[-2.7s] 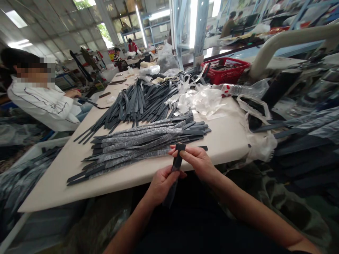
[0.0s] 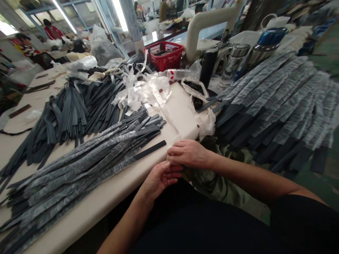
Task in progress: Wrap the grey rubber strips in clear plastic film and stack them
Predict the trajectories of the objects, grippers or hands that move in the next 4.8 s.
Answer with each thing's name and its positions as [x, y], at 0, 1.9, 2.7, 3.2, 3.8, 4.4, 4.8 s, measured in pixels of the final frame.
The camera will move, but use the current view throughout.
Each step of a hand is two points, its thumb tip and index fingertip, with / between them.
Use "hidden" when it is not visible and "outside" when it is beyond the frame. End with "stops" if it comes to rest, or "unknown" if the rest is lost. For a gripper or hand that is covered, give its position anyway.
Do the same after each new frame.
clear plastic film sleeve: [175, 131] [164, 155] [156, 157] [151, 158] [152, 157] [155, 157] [156, 155]
grey rubber strip: hidden hidden [116, 33] [155, 95] [214, 188] [211, 188] [214, 191]
left hand: [173, 163]/[177, 165] [177, 189]/[177, 191] unknown
right hand: [171, 159]/[169, 160] [124, 118]/[124, 118] [124, 64]/[125, 69] unknown

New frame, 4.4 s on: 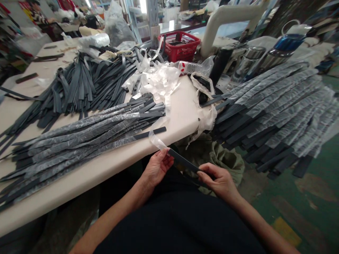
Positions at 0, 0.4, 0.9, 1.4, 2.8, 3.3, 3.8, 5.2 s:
clear plastic film sleeve: [154, 138] [156, 137] [167, 136] [183, 131] [196, 128] [196, 126] [198, 127] [189, 145]
grey rubber strip: [200, 172] [204, 174] [190, 166] [196, 162] [205, 159] [203, 154] [206, 153] [188, 142]
left hand: [167, 148]/[167, 151] [166, 146]/[166, 149] [180, 155]/[181, 157] [196, 161]/[197, 164] [211, 174]/[208, 179] [209, 174]/[206, 179] [206, 156]/[207, 160] [179, 97]/[181, 96]
right hand: [197, 171]/[197, 175] [200, 174]/[199, 178] [189, 168]/[187, 170] [194, 169]/[190, 176] [202, 182]/[194, 183] [203, 178]/[194, 179] [212, 194]/[206, 185] unknown

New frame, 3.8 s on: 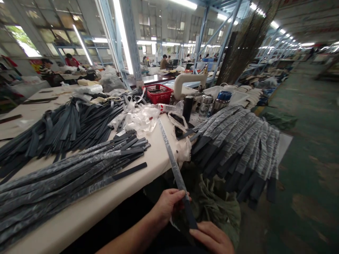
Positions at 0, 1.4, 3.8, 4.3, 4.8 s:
clear plastic film sleeve: [173, 161] [162, 181] [28, 158] hidden hidden
grey rubber strip: [182, 187] [161, 179] [28, 158] hidden hidden
left hand: [185, 191]/[189, 195] [154, 136]/[157, 134] outside unknown

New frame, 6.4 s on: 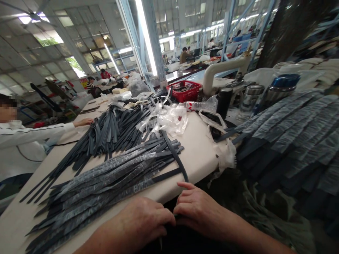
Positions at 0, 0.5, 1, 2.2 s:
grey rubber strip: [184, 173] [217, 200] hidden [188, 157]
clear plastic film sleeve: hidden hidden [157, 127] [178, 150]
left hand: [165, 231]/[172, 229] [180, 172]/[183, 171] [160, 135]/[160, 136] [179, 206]/[184, 210]
right hand: [178, 221]/[177, 222] [213, 230]/[214, 248] unknown

